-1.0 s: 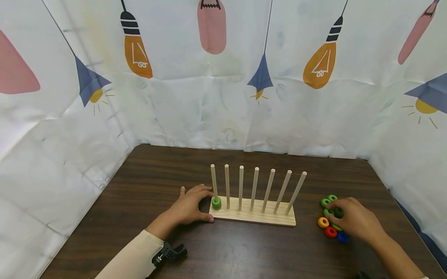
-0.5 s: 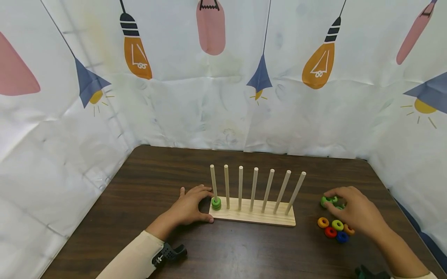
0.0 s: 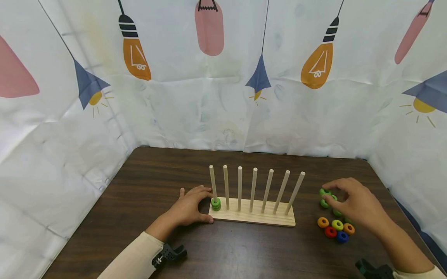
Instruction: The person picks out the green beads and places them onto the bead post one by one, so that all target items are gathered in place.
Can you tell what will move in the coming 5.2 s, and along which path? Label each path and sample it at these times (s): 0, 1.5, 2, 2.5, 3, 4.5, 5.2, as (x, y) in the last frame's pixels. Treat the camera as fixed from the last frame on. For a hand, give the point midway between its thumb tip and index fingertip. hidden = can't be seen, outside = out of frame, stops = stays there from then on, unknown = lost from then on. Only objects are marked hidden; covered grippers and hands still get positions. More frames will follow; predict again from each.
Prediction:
green wooden bead: (325, 192) (315, 173) (312, 170) (310, 168) (304, 168) (282, 168) (273, 168)
right hand: (319, 196) (309, 176) (307, 173) (305, 171) (298, 172) (277, 170) (266, 170)

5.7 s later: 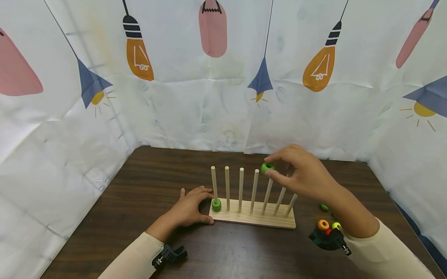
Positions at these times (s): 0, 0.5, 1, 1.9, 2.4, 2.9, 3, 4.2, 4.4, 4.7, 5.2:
green wooden bead: (267, 168) (262, 167) (255, 168) (244, 166) (239, 165) (234, 164) (232, 163) (215, 164) (213, 165) (216, 199) (216, 199)
right hand: (261, 171) (255, 171) (248, 171) (236, 169) (230, 168) (225, 167) (223, 167) (205, 166) (203, 167) (207, 167) (247, 161)

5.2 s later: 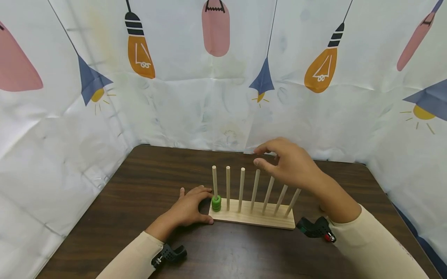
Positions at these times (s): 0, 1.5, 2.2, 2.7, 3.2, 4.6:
green wooden bead: (326, 206) (326, 206) (326, 206) (325, 206) (323, 206) (325, 188)
right hand: (249, 161) (319, 191) (320, 211) (320, 211) (318, 211) (316, 191)

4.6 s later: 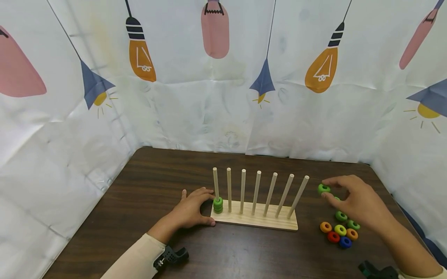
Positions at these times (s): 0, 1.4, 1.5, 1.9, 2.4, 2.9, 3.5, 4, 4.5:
green wooden bead: (324, 189) (318, 173) (318, 173) (315, 173) (308, 173) (298, 172) (289, 172) (282, 171) (275, 170)
right hand: (318, 192) (313, 177) (313, 177) (310, 176) (302, 177) (293, 175) (284, 174) (276, 174) (268, 174)

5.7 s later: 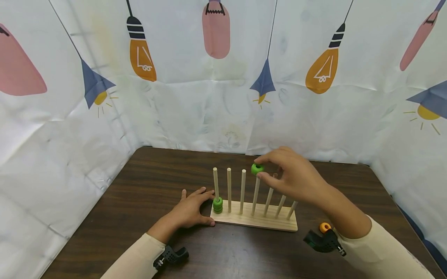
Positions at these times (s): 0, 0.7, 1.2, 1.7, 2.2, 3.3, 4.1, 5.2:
green wooden bead: (257, 169) (247, 168) (238, 167) (232, 166) (222, 165) (217, 197) stops
right hand: (251, 172) (239, 172) (231, 171) (224, 170) (213, 169) (211, 170) (286, 158) (324, 189)

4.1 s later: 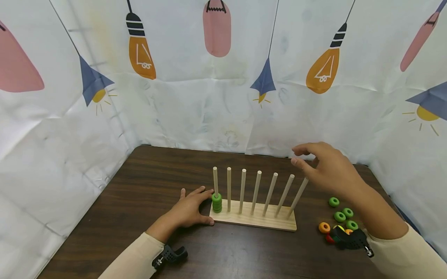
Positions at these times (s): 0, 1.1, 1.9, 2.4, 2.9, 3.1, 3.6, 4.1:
green wooden bead: (334, 202) (334, 202) (333, 202) (331, 197) (323, 187) (320, 184) (318, 179) (316, 176)
right hand: (287, 158) (324, 189) (327, 202) (326, 198) (315, 191) (312, 188) (309, 182) (308, 179)

